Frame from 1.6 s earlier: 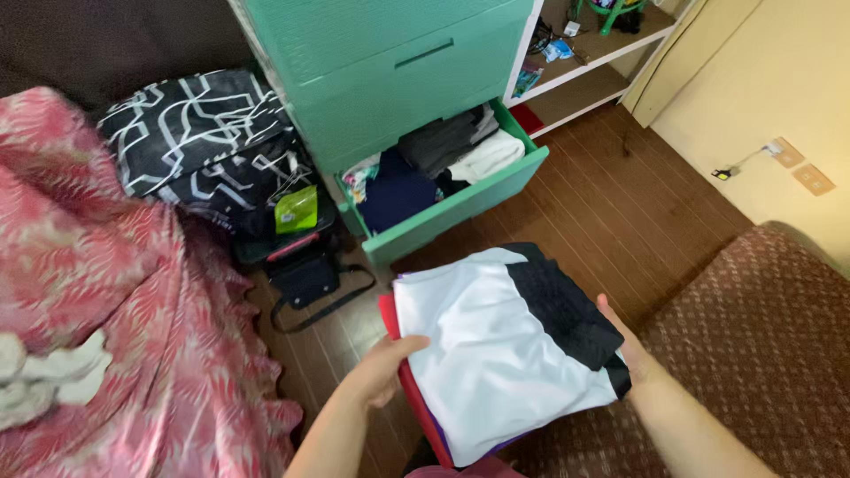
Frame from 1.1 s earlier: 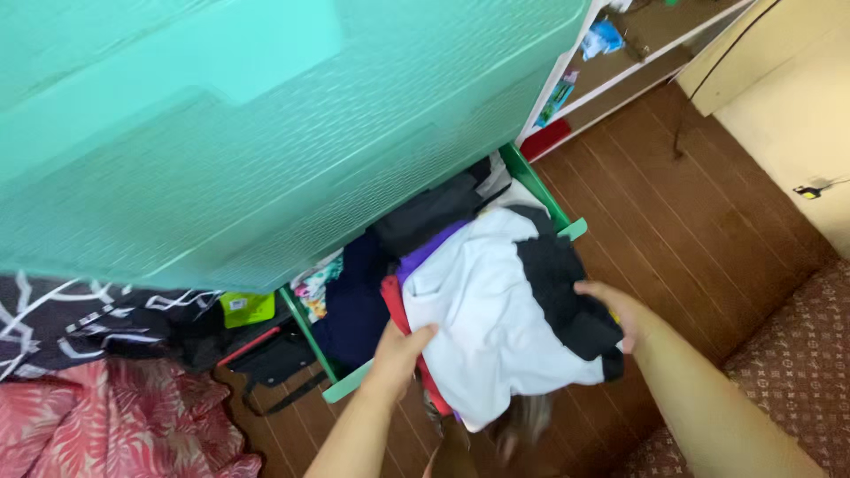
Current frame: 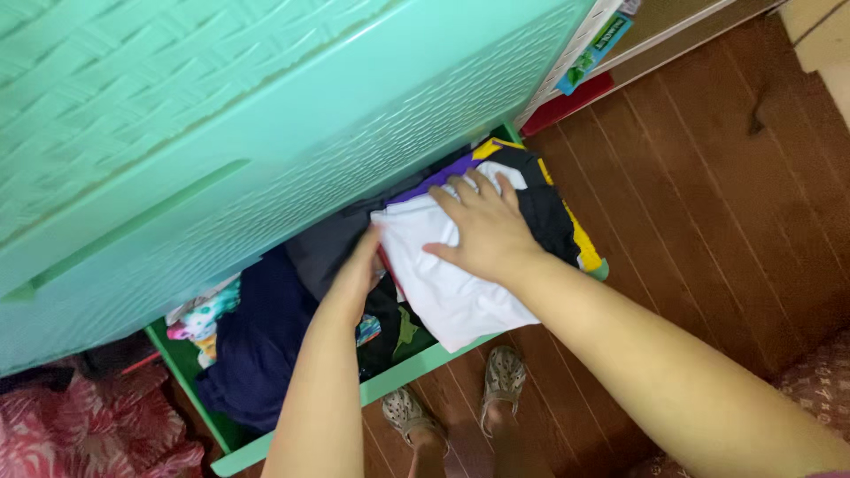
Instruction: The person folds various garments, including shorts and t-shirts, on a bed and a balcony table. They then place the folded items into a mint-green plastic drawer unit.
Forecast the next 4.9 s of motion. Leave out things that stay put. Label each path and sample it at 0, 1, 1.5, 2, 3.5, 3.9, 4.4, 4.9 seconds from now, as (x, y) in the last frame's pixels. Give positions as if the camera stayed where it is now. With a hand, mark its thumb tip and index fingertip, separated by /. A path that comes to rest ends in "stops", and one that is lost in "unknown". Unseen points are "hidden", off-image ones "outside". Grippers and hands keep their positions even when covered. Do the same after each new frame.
stack of folded shorts, white and black pair on top: (485, 250) (482, 242) (473, 244) (484, 236) hidden hidden (518, 203) (518, 203)
left hand: (378, 231)/(391, 236) (481, 312)/(453, 239) (469, 307)/(453, 240) (463, 297)/(455, 244) outside outside outside outside
right hand: (432, 246)/(435, 185) (513, 300)/(501, 254) (524, 259)/(508, 245) (520, 303)/(522, 284) outside outside outside (480, 466)/(476, 419)

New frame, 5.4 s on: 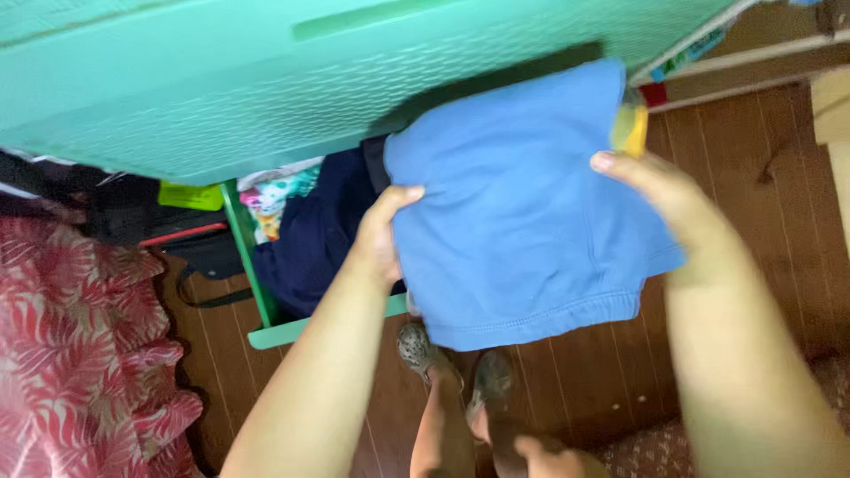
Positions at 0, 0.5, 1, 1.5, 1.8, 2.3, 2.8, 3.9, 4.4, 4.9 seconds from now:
stack of folded shorts, blue pair on top: (521, 206) (470, 209) (459, 199) (459, 202) (459, 204) (459, 202) (460, 184) (455, 181) (466, 184) (466, 184)
mint-green plastic drawer: (332, 259) (332, 259) (332, 259) (332, 259) (332, 259) (446, 211) (448, 204) (447, 201) (451, 207) (439, 206)
left hand: (414, 196)/(446, 182) (401, 191)/(397, 179) (480, 214)/(450, 161) (476, 217)/(455, 164) (449, 302)/(464, 247) (434, 297)/(458, 242) (441, 272)/(461, 216) (446, 199)/(423, 152) (268, 271)/(263, 275) (242, 238)/(234, 241)
right hand: (604, 165)/(593, 157) (515, 174)/(530, 146) (482, 195)/(492, 145) (481, 196)/(490, 147) (530, 248)/(530, 214) (522, 275)/(509, 265) (525, 241)/(506, 244) (475, 158)/(486, 115) (630, 155)/(638, 148) (629, 161)/(634, 164)

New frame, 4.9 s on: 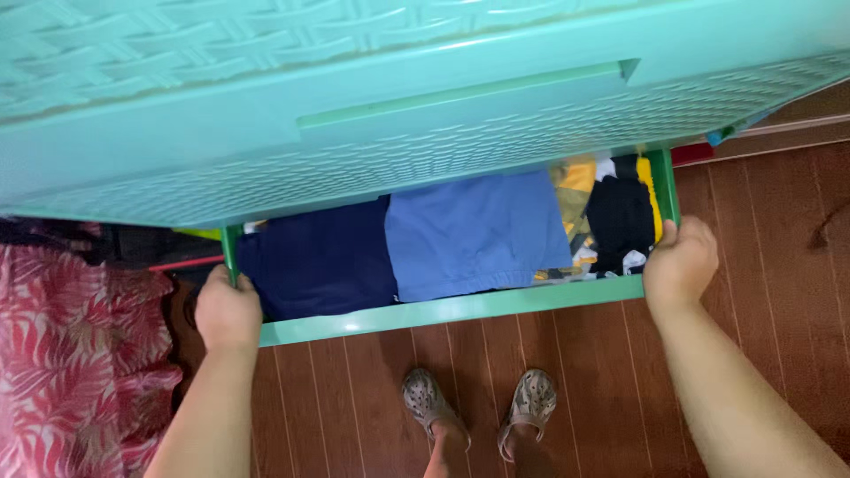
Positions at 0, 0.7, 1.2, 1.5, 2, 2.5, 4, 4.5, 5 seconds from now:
stack of folded shorts, blue pair on top: (481, 232) (480, 217) (500, 213) (518, 194) (518, 194) (518, 194) hidden hidden hidden
mint-green plastic drawer: (454, 255) (453, 247) (452, 240) (452, 243) (450, 235) (443, 214) (438, 198) stops
left hand: (243, 275)/(235, 278) (473, 295)/(463, 256) (466, 302)/(458, 272) (372, 327)/(363, 336) (351, 287)/(346, 281) (344, 250)/(335, 246) (379, 353)/(384, 333) outside outside
right hand: (670, 222)/(674, 225) (516, 237)/(514, 226) (512, 273)/(510, 251) (592, 291)/(588, 284) (595, 244)/(591, 236) (582, 209)/(582, 204) (562, 257)/(557, 226) outside/(712, 439) outside

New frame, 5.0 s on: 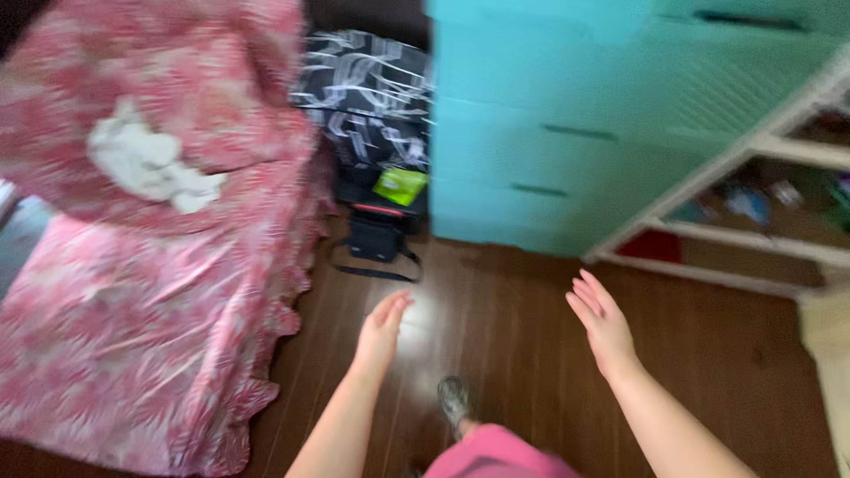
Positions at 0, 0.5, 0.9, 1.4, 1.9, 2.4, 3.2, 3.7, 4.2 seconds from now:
left hand: (403, 304)/(409, 295) (122, 449)/(135, 427) outside outside outside outside outside outside outside
right hand: (574, 299)/(584, 276) (251, 304)/(236, 280) outside outside outside outside outside outside outside

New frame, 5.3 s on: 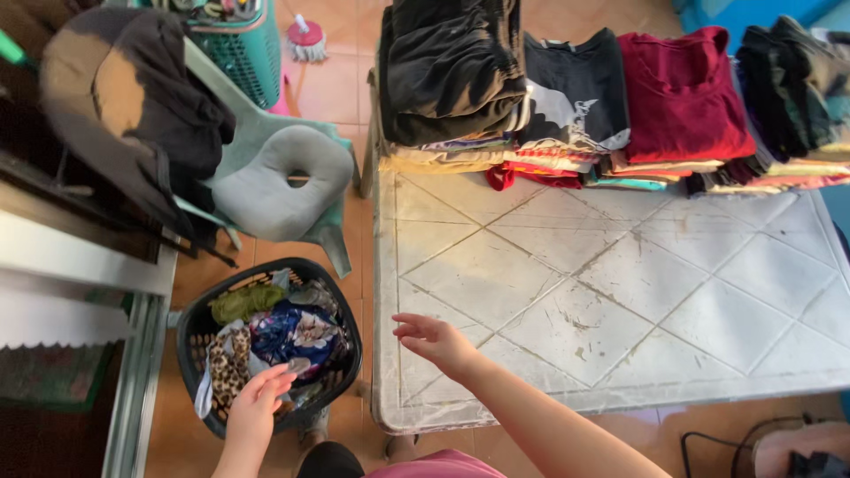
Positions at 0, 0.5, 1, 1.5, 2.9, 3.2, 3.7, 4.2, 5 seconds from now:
stack of folded t-shirts, black cat-print shirt on top: (804, 82) (804, 82) (804, 82) (804, 82) (794, 102) (791, 99) (789, 98) outside (315, 469)
left hand: (270, 381)/(284, 371) (298, 401)/(310, 388) (472, 262)/(480, 255) (681, 210)/(670, 212) (793, 106)/(759, 137) (786, 101)/(753, 146) (797, 86)/(787, 109) outside outside
right hand: (404, 342)/(394, 320) (345, 364)/(333, 345) (561, 251)/(550, 229) outside outside/(835, 132) outside/(832, 129) outside/(830, 113) outside (407, 428)/(359, 400)

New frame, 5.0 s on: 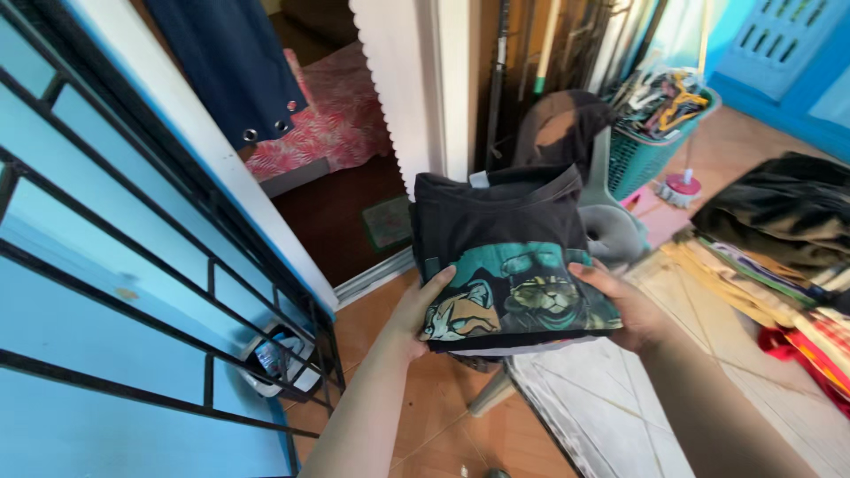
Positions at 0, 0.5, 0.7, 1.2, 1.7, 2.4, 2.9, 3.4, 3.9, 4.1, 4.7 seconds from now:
stack of folded t-shirts, black cat-print shirt on top: (511, 262) (397, 186) (365, 140) (349, 50) (374, 39) (414, 9) outside (384, 34) (384, 96) (392, 101) hidden
left hand: (451, 268)/(455, 270) (344, 182)/(351, 190) (315, 136)/(326, 146) (306, 33)/(314, 44) (333, 9)/(340, 21) outside outside (375, 5)/(376, 16) (385, 66)/(382, 78) (391, 76)/(391, 88) (309, 15)/(304, 25)
right hand: (578, 266)/(558, 258) (424, 157)/(426, 166) (388, 106)/(394, 114) (359, 17)/(356, 27) outside/(376, 11) outside outside outside/(380, 0) (383, 50)/(381, 59) (387, 54)/(382, 60) outside

